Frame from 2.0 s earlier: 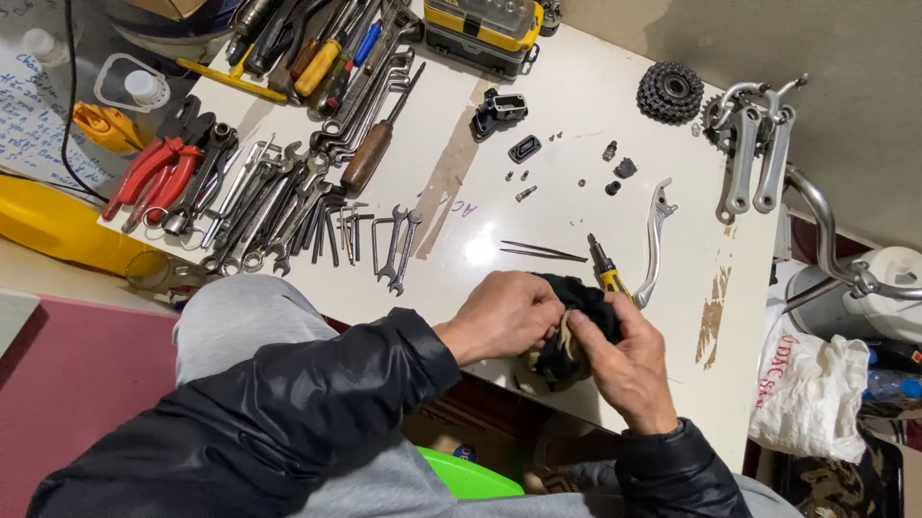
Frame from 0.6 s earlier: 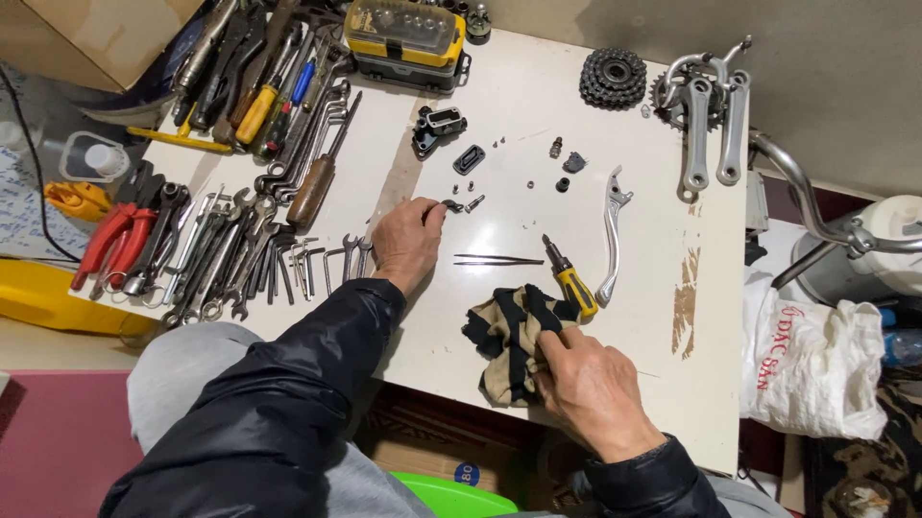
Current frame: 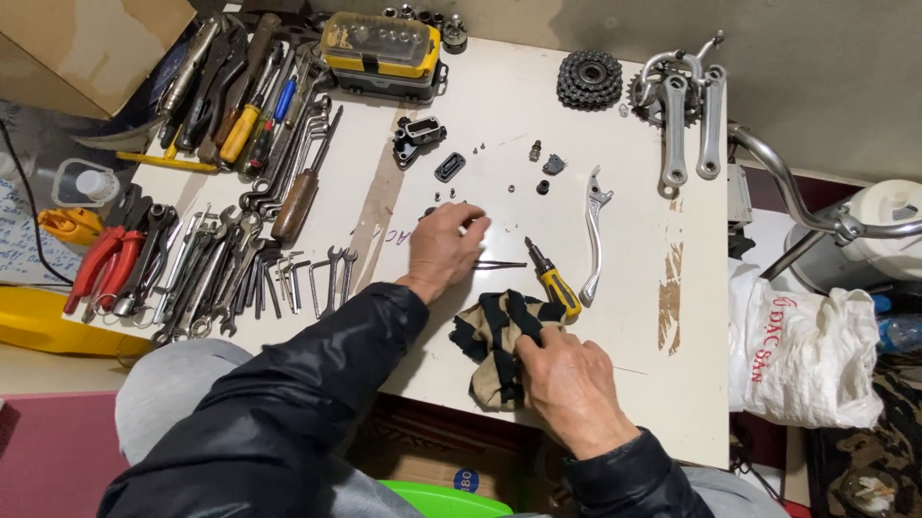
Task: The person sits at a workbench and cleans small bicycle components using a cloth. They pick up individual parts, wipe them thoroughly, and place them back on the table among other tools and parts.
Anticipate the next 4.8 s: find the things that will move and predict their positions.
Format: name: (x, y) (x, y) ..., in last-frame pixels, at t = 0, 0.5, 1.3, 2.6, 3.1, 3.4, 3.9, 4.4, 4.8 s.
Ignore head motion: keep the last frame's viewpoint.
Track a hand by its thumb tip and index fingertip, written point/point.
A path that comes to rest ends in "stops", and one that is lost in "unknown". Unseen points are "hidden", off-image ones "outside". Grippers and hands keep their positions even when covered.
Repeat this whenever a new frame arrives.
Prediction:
black and tan camouflage cloth: (498, 342) (504, 342) (506, 345) (504, 341) (535, 297) (501, 334) (500, 333) (499, 331) (493, 318)
small black rubber boot: (543, 187) (543, 187) (533, 193) hidden (501, 267) (490, 273) (476, 272) (478, 274) hidden
left hand: (486, 217)/(484, 218) (532, 196)/(531, 184) (538, 196)/(535, 192) (502, 257)/(501, 263) (496, 256)/(504, 264) (483, 263)/(491, 264) (467, 262)/(477, 271) (468, 264)/(473, 271) (487, 288)/(485, 298)
right hand: (539, 362)/(529, 349) (535, 376)/(516, 341) (541, 378)/(524, 357) (550, 359)/(543, 349) (564, 317)/(563, 314) (511, 330)/(527, 325) (532, 311)/(536, 309) (517, 316)/(533, 306) (505, 317)/(508, 280)

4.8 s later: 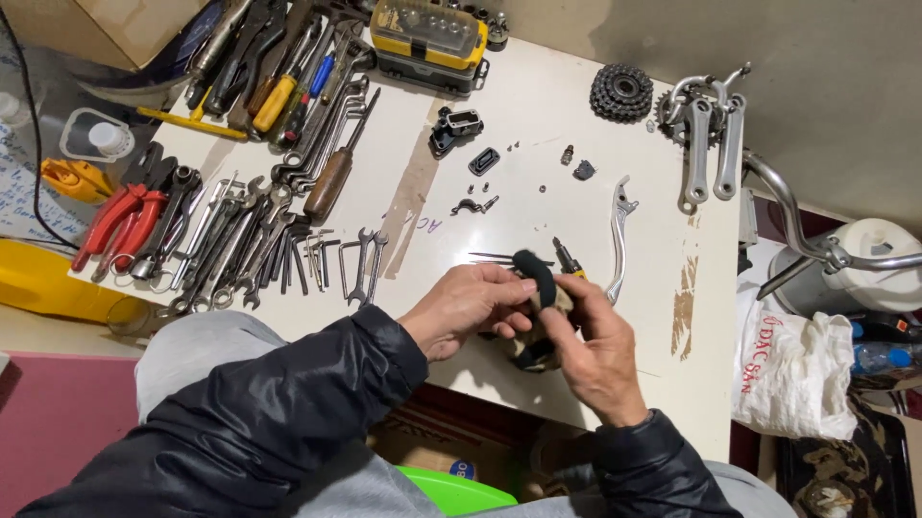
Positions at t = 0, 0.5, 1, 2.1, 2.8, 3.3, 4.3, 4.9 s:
black and tan camouflage cloth: (539, 314) (524, 361) (528, 370) stops
left hand: (535, 284)/(527, 294) (539, 305)/(539, 301) (543, 317)/(545, 328) (545, 326)/(554, 311) (547, 322)/(548, 314) (549, 312)/(548, 314) (541, 315)/(552, 314) (543, 313)/(543, 320)
right hand: (551, 314)/(556, 279) (546, 326)/(548, 305) (552, 325)/(559, 312) (562, 328)/(571, 314) (556, 331)/(561, 317) (563, 321)/(569, 306) stops

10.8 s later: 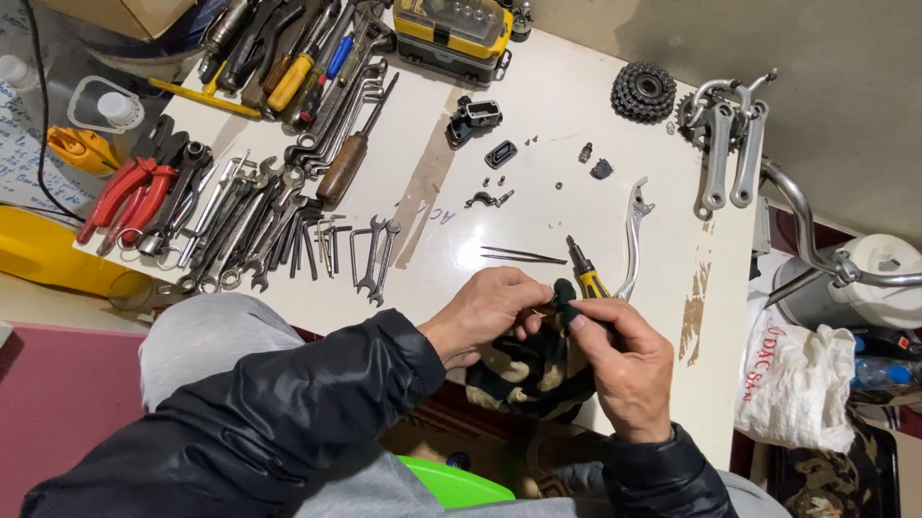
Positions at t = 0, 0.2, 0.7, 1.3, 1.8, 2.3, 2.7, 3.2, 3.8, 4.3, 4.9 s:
left hand: (550, 292)/(542, 308) (552, 303)/(545, 313) (541, 311)/(547, 308) (548, 289)/(544, 293) (559, 301)/(553, 315) (547, 296)/(552, 295) (558, 297)/(552, 290) (561, 303)/(568, 288) (542, 288)/(553, 287) (555, 311)/(555, 303) (552, 314)/(556, 302)
right hand: (576, 319)/(571, 309) (568, 323)/(563, 307) (561, 329)/(557, 325) (581, 316)/(574, 299) (583, 322)/(580, 309) (572, 316)/(574, 299) (567, 319)/(573, 301) (578, 324)/(588, 304) (579, 321)/(578, 304) (571, 326)/(569, 313) (569, 327)/(564, 319)

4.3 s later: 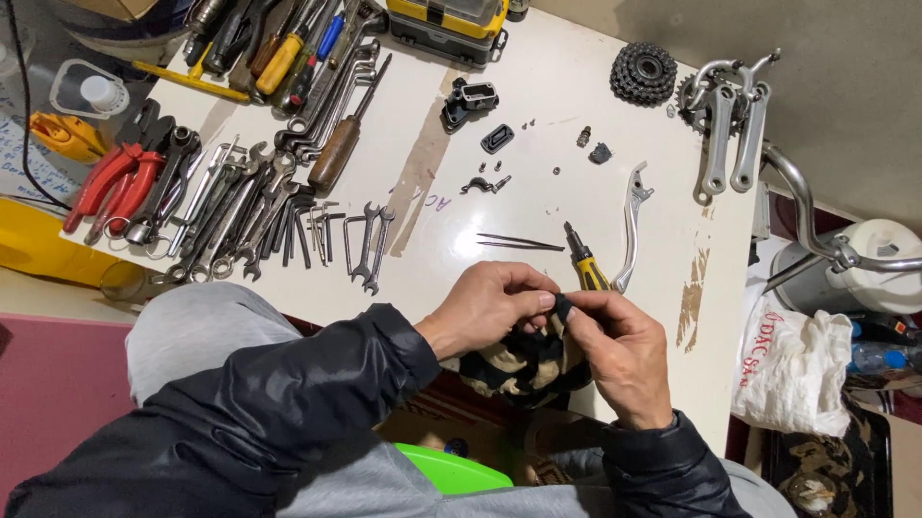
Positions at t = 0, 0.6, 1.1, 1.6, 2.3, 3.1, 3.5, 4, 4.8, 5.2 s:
small black rubber boot: hidden hidden hidden hidden (557, 309) (543, 292) (551, 304) (541, 293) (551, 303) (542, 307)
left hand: (553, 299)/(553, 291) (550, 302)/(554, 290) (549, 304)/(549, 311) (556, 317)/(561, 300) (553, 304)/(556, 286) (539, 285)/(547, 288) (547, 298)/(545, 290) (534, 283)/(538, 297) (548, 306)/(550, 297) (535, 301)/(535, 316)
right hand: (569, 314)/(567, 301) (567, 315)/(562, 307) (568, 318)/(560, 313) (568, 312)/(568, 304) (561, 311)/(557, 308) (577, 309)/(572, 297) (564, 312)/(563, 292) (584, 306)/(579, 293) (560, 311)/(563, 311) (554, 313)/(542, 315)

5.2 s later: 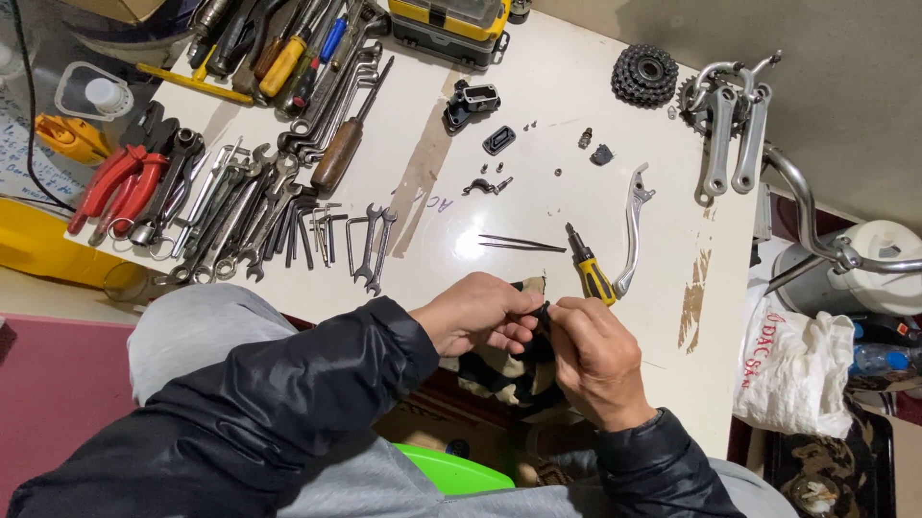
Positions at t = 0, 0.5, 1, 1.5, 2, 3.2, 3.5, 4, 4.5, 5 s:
black and tan camouflage cloth: (510, 366) (534, 361) (526, 363) (525, 345) (535, 345) (527, 341) (527, 343) (527, 336) (530, 337) (568, 334)
small black rubber boot: (543, 308) (543, 287) (509, 258) (479, 233) (491, 198) hidden hidden hidden hidden (551, 203)
small metal brake piston: (585, 138) (585, 138) (585, 138) (585, 138) (585, 138) (585, 138) (585, 138) (587, 134) (586, 124) (564, 264)
left hand: (536, 302)/(537, 317) (537, 288)/(547, 274) (547, 303)/(548, 297) (487, 240)/(484, 229) (482, 210)/(481, 204) (522, 204)/(513, 193) (579, 154)/(565, 157) (588, 140)/(568, 138) (582, 130)/(567, 141) (559, 268)/(553, 260)
right hand: (556, 313)/(544, 316) (589, 297)/(592, 288) (568, 306)/(567, 290) (583, 304)/(580, 287) (602, 303)/(595, 290) (562, 333)/(568, 337) (593, 346)/(574, 338) (584, 348)/(571, 342) (568, 333)/(572, 340) (626, 289)/(610, 285)

